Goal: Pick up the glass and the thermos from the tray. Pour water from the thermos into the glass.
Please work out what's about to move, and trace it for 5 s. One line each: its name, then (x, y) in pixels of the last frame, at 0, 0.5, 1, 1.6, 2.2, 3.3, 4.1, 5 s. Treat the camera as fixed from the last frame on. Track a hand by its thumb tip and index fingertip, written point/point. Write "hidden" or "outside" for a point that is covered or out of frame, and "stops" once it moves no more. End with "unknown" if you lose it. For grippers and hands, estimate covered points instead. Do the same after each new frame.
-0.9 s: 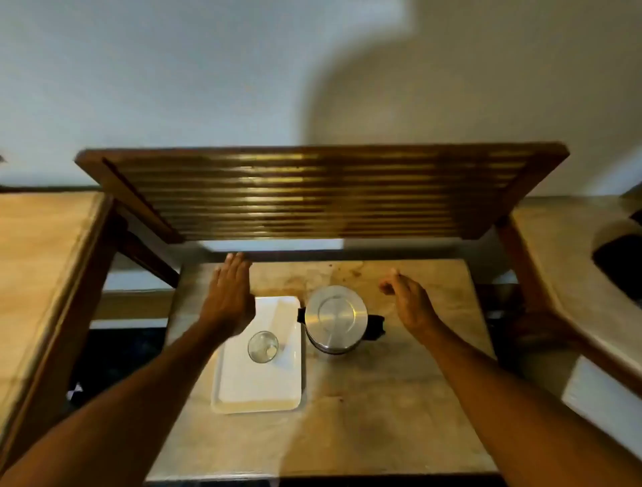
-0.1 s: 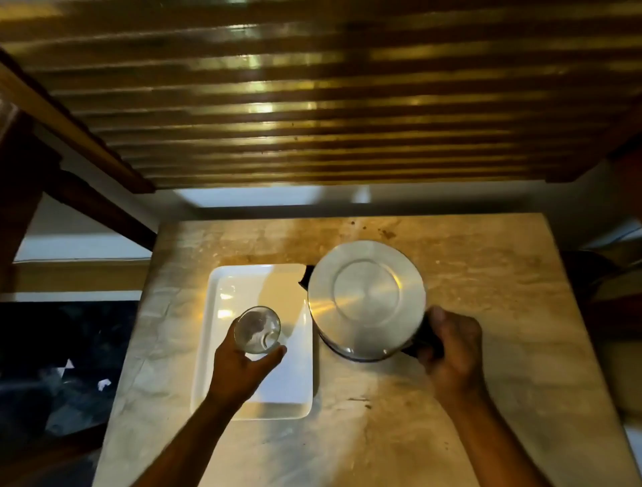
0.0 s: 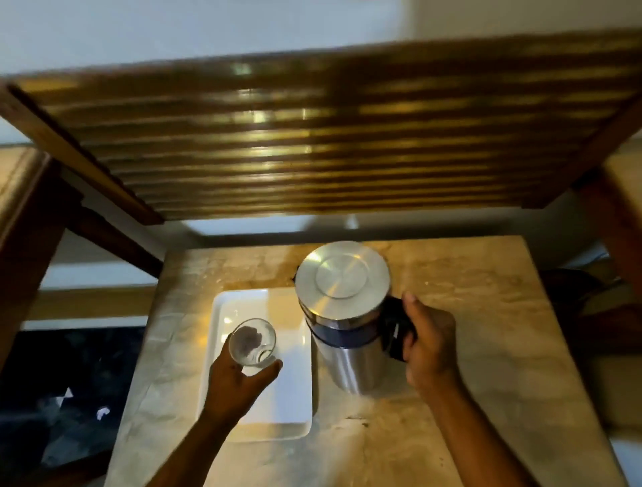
left hand: (276, 369)/(255, 338) (85, 84)/outside unknown

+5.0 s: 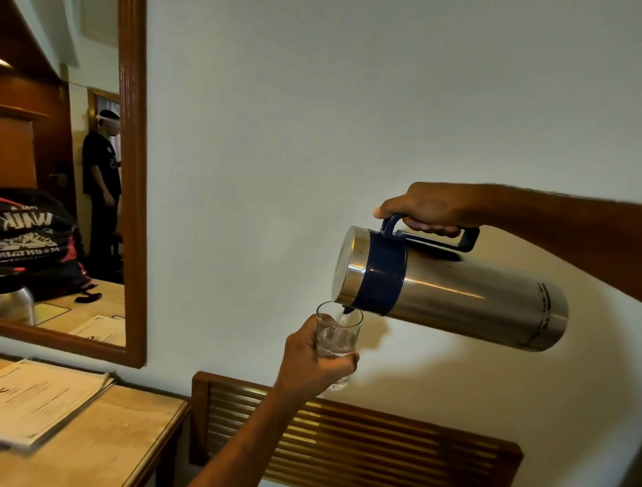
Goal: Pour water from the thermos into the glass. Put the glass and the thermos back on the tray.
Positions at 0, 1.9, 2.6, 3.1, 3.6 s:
clear drinking glass: (337, 344) (341, 379) outside outside outside
steel thermos with blue handle: (448, 291) (404, 413) outside outside outside
left hand: (358, 358)/(342, 327) (351, 403)/(351, 361) outside outside outside
right hand: (375, 210)/(420, 229) (459, 355)/(457, 386) outside outside outside

